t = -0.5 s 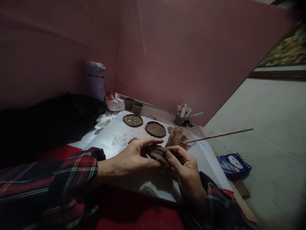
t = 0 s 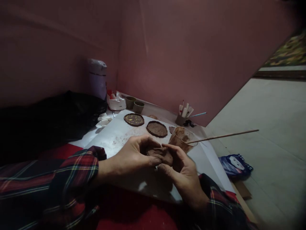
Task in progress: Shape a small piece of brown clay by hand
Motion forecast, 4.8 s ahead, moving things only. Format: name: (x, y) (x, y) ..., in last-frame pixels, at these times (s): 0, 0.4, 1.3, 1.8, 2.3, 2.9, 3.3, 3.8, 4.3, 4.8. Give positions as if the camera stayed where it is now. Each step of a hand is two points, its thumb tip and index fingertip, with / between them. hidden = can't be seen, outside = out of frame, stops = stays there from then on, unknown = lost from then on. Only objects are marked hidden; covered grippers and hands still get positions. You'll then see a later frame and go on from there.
small lump of brown clay: (160, 156) (158, 159) (171, 163) (159, 154) (158, 159) (159, 160) (158, 158) (156, 160) (158, 156) (159, 158)
left hand: (163, 161)/(161, 148) (157, 164)/(157, 158) (159, 143)/(157, 142) (157, 142)/(160, 137) (163, 157)/(163, 155) (162, 155)/(166, 149) (163, 160)/(167, 150) (163, 162)/(163, 161) (161, 164)/(164, 149) (158, 168)/(165, 159)
right hand: (160, 164)/(163, 146) (157, 167)/(158, 155) (176, 157)/(170, 153) (163, 158)/(160, 148) (158, 174)/(159, 153) (157, 166)/(159, 152) (160, 162)/(159, 148) (161, 165)/(157, 157) (160, 159)/(157, 153) (160, 159)/(160, 151)

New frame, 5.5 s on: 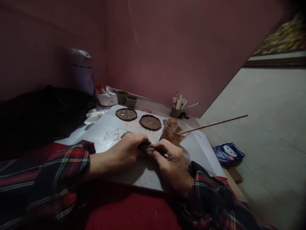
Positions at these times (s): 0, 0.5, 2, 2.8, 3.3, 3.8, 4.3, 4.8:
left hand: (145, 151)/(146, 153) (153, 150)/(157, 149) (143, 154)/(153, 145) (146, 153)/(155, 141) (146, 156)/(155, 142) (146, 152)/(153, 134) (146, 155)/(152, 148) (145, 151)/(150, 150)
right hand: (151, 149)/(150, 153) (153, 148)/(149, 147) (154, 146)/(150, 150) (155, 148)/(151, 148) (156, 145)/(152, 146) (154, 150)/(151, 146) (153, 151)/(151, 147) (152, 152)/(151, 154)

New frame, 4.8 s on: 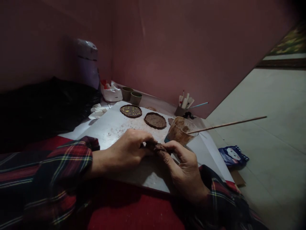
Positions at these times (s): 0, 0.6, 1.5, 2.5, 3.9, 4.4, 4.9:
left hand: (152, 149)/(157, 149) (151, 153)/(160, 136) (151, 152)/(151, 151) (150, 151)/(155, 149) (155, 150)/(161, 141) (154, 145)/(151, 148) (155, 153)/(157, 150)
right hand: (160, 151)/(159, 153) (163, 146)/(159, 146) (159, 150)/(158, 148) (160, 149)/(158, 143) (161, 149)/(160, 147) (163, 149)/(162, 136) (162, 151)/(162, 140)

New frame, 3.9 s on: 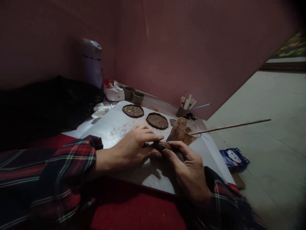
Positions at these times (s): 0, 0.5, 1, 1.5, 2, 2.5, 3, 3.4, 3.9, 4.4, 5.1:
left hand: (158, 150)/(164, 141) (156, 146)/(153, 148) (157, 154)/(160, 151) (159, 154)/(153, 155) (155, 148)/(158, 144) (156, 153)/(159, 147) (155, 150)/(154, 152) (154, 147)/(162, 139) (155, 147)/(160, 140) (155, 149)/(155, 147) (155, 148)/(158, 149)
right hand: (164, 149)/(162, 147) (166, 150)/(165, 137) (164, 152)/(164, 141) (163, 153)/(159, 150) (168, 147)/(164, 144) (166, 151)/(165, 146) (164, 151)/(163, 147) (166, 149)/(165, 145) (168, 148)/(167, 137) (164, 150)/(165, 147) (164, 150)/(161, 150)

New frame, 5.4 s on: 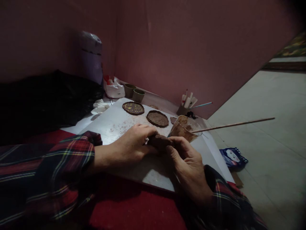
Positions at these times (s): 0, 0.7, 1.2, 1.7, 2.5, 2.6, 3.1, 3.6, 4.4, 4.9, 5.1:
left hand: (156, 146)/(158, 144) (157, 144)/(160, 142) (157, 151)/(158, 146) (156, 148)/(156, 147) (155, 144)/(165, 137) (154, 144)/(165, 139) (153, 151)/(155, 148) (152, 149)/(152, 150) (157, 146)/(162, 145) (154, 144)/(158, 141) (153, 142)/(159, 141)
right hand: (168, 145)/(166, 142) (166, 148)/(166, 139) (164, 149)/(163, 144) (165, 148)/(163, 145) (166, 148)/(166, 140) (164, 149)/(165, 144) (165, 150)/(165, 145) (163, 153)/(162, 149) (164, 151)/(164, 138) (167, 150)/(166, 144) (167, 150)/(166, 144)

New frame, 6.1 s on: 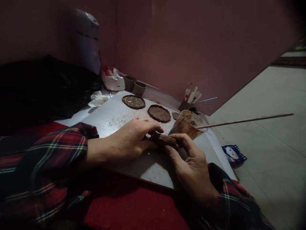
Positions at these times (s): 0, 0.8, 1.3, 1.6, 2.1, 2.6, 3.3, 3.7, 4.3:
left hand: (156, 141)/(163, 134) (157, 135)/(164, 132) (156, 141)/(164, 130) (156, 143)/(154, 143) (157, 142)/(161, 137) (158, 143)/(157, 145) (161, 143)/(167, 140) (160, 142)/(164, 141) (163, 141)/(164, 140)

